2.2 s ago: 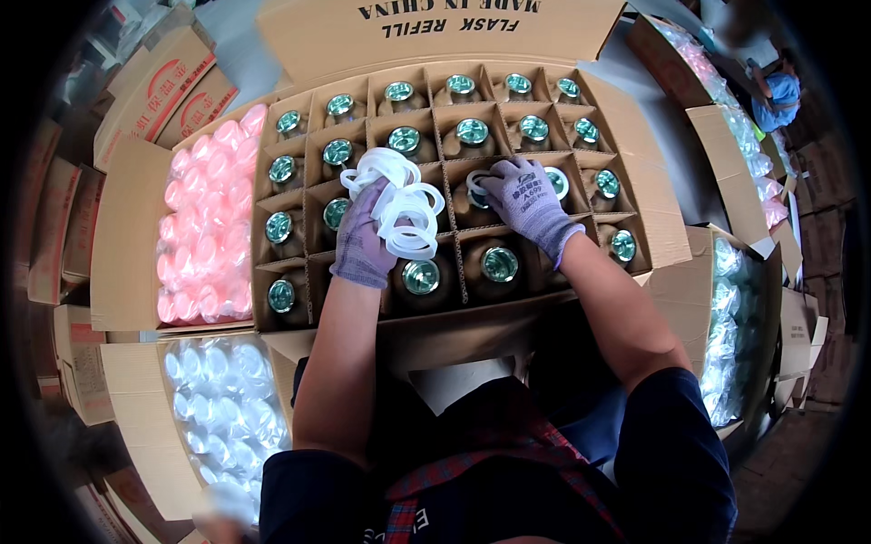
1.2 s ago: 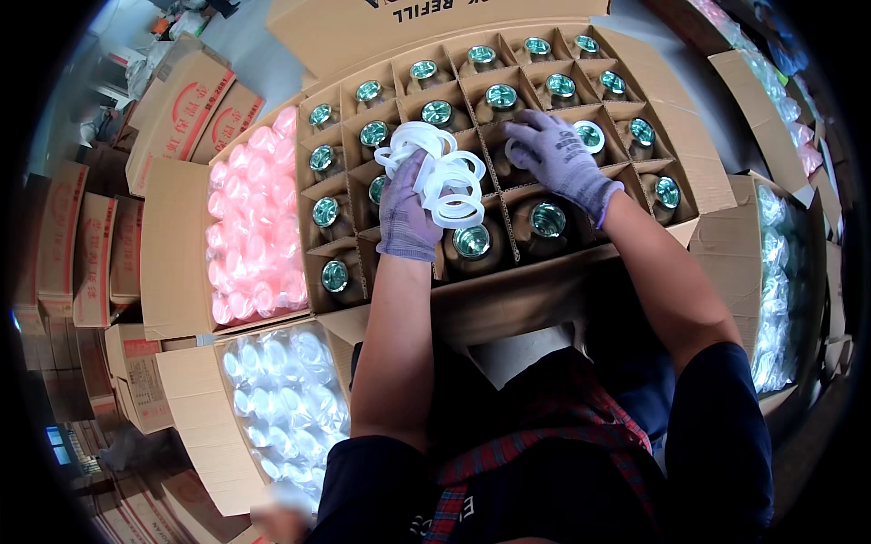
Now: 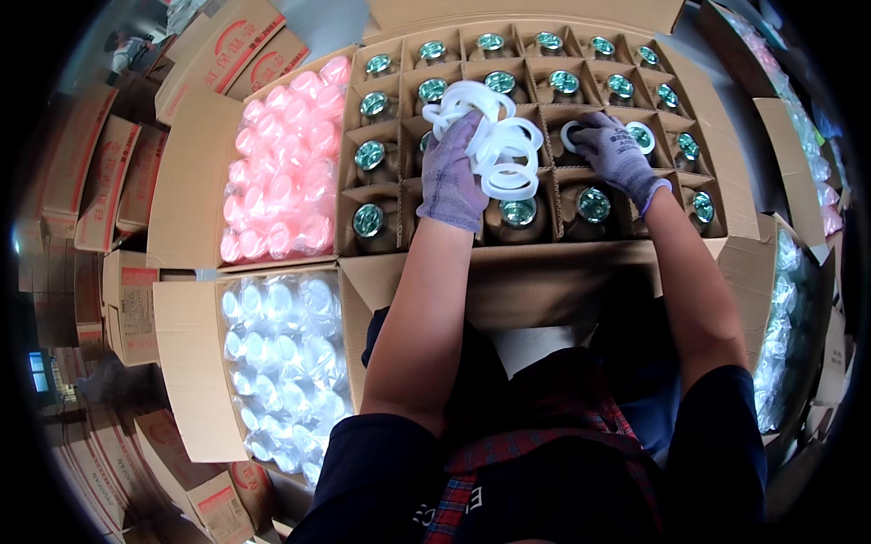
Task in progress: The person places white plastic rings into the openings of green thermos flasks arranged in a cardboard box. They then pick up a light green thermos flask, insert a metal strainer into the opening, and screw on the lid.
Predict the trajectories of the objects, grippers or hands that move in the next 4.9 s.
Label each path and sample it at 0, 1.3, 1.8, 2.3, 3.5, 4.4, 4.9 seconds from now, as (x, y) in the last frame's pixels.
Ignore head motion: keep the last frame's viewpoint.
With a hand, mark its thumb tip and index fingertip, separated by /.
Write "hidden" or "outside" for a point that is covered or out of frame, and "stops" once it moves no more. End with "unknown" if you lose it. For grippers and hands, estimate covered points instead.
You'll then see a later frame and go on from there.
bunch of white plastic rings: (487, 139) (492, 130) (538, 134) (546, 128) (555, 149) (583, 180) (589, 183)
white plastic ring: hidden hidden (564, 167) (634, 140) (649, 207) stops
white plastic ring: hidden hidden hidden hidden hidden (696, 181) (692, 206)
left hand: (487, 137)/(471, 108) (484, 120)/(465, 107) (528, 118)/(518, 105) (548, 157)/(544, 116) (563, 170)/(556, 130) (582, 164)/(586, 142) (593, 170)/(592, 142)
right hand: (584, 152)/(574, 131) (592, 218)/(584, 197) (579, 185)/(581, 172) (642, 137)/(637, 138) (648, 219)/(642, 195) (704, 182)/(700, 180) (703, 204)/(705, 196)

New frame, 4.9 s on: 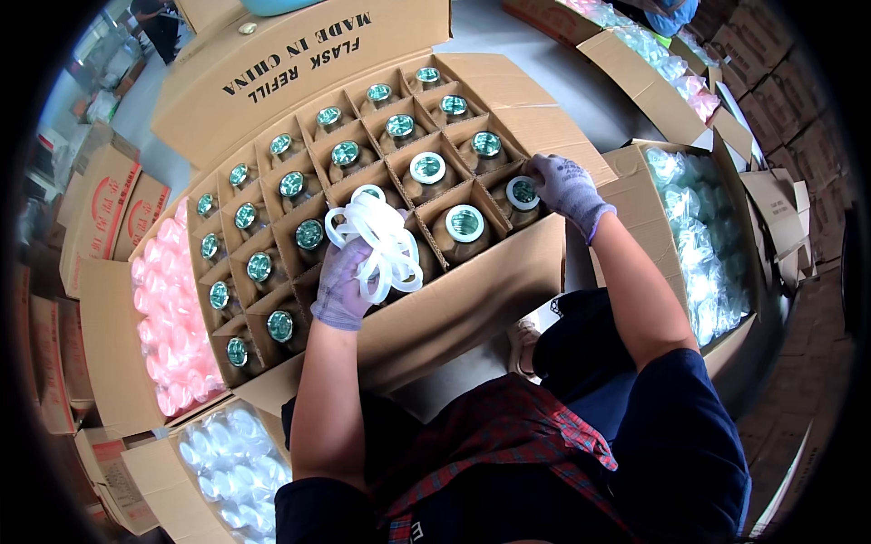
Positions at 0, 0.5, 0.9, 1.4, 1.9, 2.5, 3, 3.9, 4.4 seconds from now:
bunch of white plastic rings: (377, 245) (384, 250) (399, 249) (381, 239) (351, 215) (341, 206) (343, 203) (287, 217) (272, 226)
white plastic ring: hidden hidden hidden (399, 205) (504, 140) (492, 149) stops
left hand: (366, 236)/(373, 202) (373, 249)/(381, 210) (388, 249)/(408, 207) (355, 242)/(389, 193) (376, 232)/(362, 198) (360, 217)/(344, 188) (331, 210)/(344, 187) (275, 211)/(273, 210) (261, 218)/(259, 215)
right hand: (532, 184)/(533, 175) (515, 219)/(510, 179) (522, 215)/(515, 180) (419, 210)/(407, 207) (509, 130)/(507, 130) (503, 149)/(503, 140) (385, 238)/(374, 215) (360, 137)/(360, 134) (374, 139)/(375, 132)

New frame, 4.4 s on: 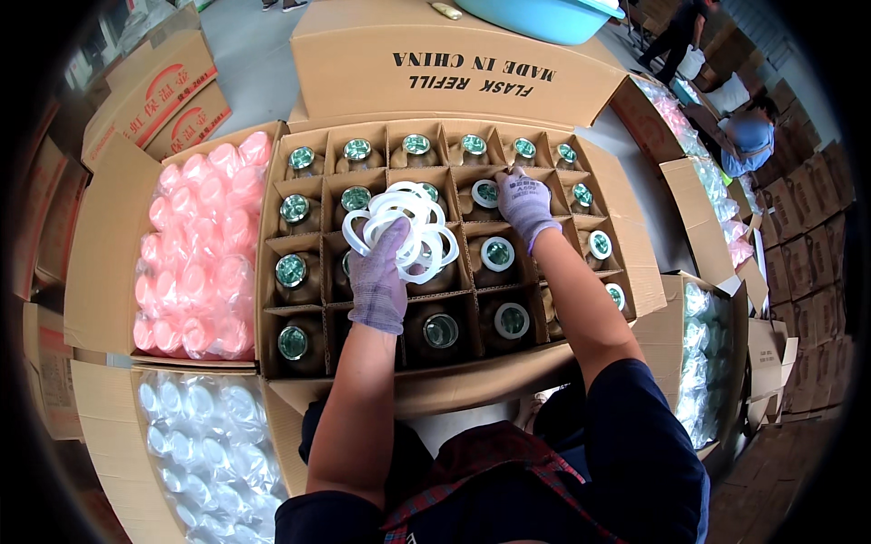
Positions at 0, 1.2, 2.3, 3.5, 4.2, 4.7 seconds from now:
bunch of white plastic rings: (403, 231) (372, 264) (363, 261) (357, 253) (347, 250) (352, 254)
white plastic ring: hidden (404, 206) hidden (400, 214) (425, 194) (428, 191)
left hand: (401, 218)/(387, 210) (366, 255)/(378, 235) (356, 251)/(361, 229) (350, 243)/(348, 228) (343, 239)/(333, 227) (354, 242)/(335, 228)
right hand: (502, 187)/(503, 180) (419, 220)/(412, 204) (386, 254)/(386, 235) (422, 209)/(421, 210) (436, 208)/(434, 198) (381, 224)/(378, 204)

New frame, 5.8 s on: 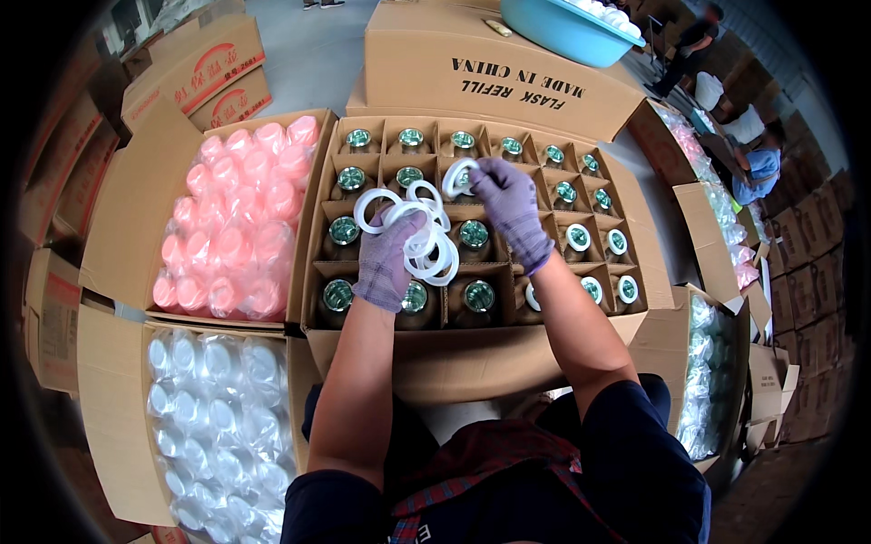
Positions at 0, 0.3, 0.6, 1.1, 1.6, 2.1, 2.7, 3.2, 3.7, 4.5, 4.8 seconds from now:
bunch of white plastic rings: (411, 231) (400, 227) (394, 227) (399, 231) (402, 230) (407, 234) (425, 253) (391, 234) (386, 237) (356, 235) (355, 232)
white plastic ring: (460, 178) (465, 230) (475, 237) stops
white plastic ring: hidden hidden hidden hidden hidden hidden (468, 219) (477, 298) stops
white plastic ring: hidden hidden hidden hidden hidden hidden hidden hidden hidden (445, 228) (408, 291)
left hand: (417, 217)/(409, 204) (400, 207)/(398, 199) (402, 211)/(391, 201) (404, 213)/(395, 203) (409, 215)/(398, 201) (417, 218)/(407, 204) (430, 236)/(430, 219) (399, 215)/(397, 199) (390, 217)/(393, 201) (346, 212)/(364, 197) (345, 206)/(358, 192)
right hand: (466, 178)/(464, 175) (472, 218)/(474, 212) (483, 232)/(488, 225) (473, 229)/(471, 218) (477, 227)/(467, 216) (471, 247)/(460, 221) (479, 207)/(473, 195) (487, 296)/(482, 283) (485, 310)/(472, 286) (459, 233)/(455, 228) (416, 277)/(412, 269)

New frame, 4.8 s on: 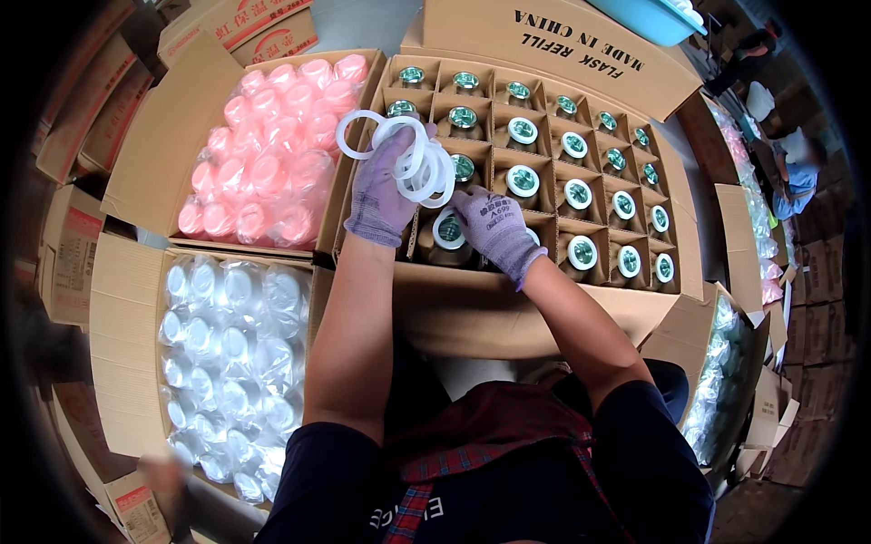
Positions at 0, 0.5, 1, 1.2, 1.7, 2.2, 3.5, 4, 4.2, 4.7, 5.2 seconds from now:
bunch of white plastic rings: (406, 158) (413, 161) (414, 173) (421, 173) (442, 179) (437, 178) (407, 137) (429, 157) (428, 146) (427, 148) (451, 163)
white plastic ring: hidden hidden (455, 156) (458, 150) (466, 134) (456, 139) hidden (459, 163) stops
white plastic ring: hidden hidden hidden hidden hidden hidden (415, 107) (459, 117) (474, 108) (463, 129) (463, 116)
white plastic ring: hidden hidden hidden hidden hidden hidden (362, 124) (396, 124) (389, 121) (391, 125) (416, 87)
left hand: (399, 130)/(414, 120) (408, 131)/(418, 123) (391, 143)/(437, 121) (411, 143)/(440, 119) (459, 164)/(464, 140) (449, 160)/(445, 143) (406, 122)/(411, 114) (436, 135)/(437, 123) (427, 124)/(423, 121) (428, 130)/(418, 122) (453, 145)/(447, 132)
right hand: (460, 216)/(457, 208) (470, 240)/(463, 221) (480, 174)/(486, 138) (476, 165)/(479, 148) (475, 153)/(489, 146) (463, 159)/(473, 155) (458, 194)/(447, 171) (467, 105)/(451, 92) (479, 95)/(474, 92) (474, 134)/(469, 116) (418, 83)/(414, 80)

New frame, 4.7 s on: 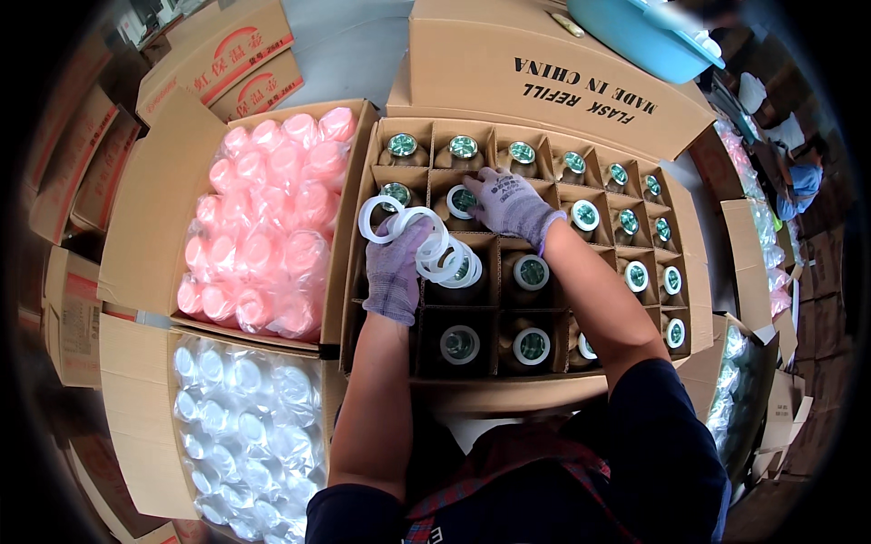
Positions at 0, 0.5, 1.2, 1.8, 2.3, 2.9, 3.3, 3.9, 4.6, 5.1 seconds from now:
bunch of white plastic rings: (425, 242) (452, 262) (329, 243) (334, 243) (342, 236) (309, 264) (310, 279) (304, 283) (335, 299) (272, 302)
white plastic ring: (382, 219) (407, 174) (398, 198) (393, 199) (392, 202) stops
white plastic ring: hidden hidden hidden hidden (391, 203) (382, 235) (385, 252) (392, 252) (388, 266) (385, 280)
white plastic ring: hidden hidden hidden hidden hidden hidden hidden hidden (349, 288) (385, 283)
left hand: (424, 223)/(413, 211) (453, 243)/(445, 223) (296, 230)/(300, 219) (302, 229)/(302, 228) (347, 230)/(332, 216) (313, 259)/(305, 246) (310, 274)/(307, 260) (310, 283)/(305, 261) (352, 304)/(341, 269) (272, 294)/(274, 279)
right hand: (475, 210)/(468, 187) (408, 171)/(404, 163) (407, 201)/(399, 182) (382, 204)/(377, 188) (400, 188)/(390, 190) (395, 255)/(391, 243) (405, 271)/(396, 258) (411, 262)/(402, 253) (361, 296)/(355, 277) (407, 278)/(395, 269)

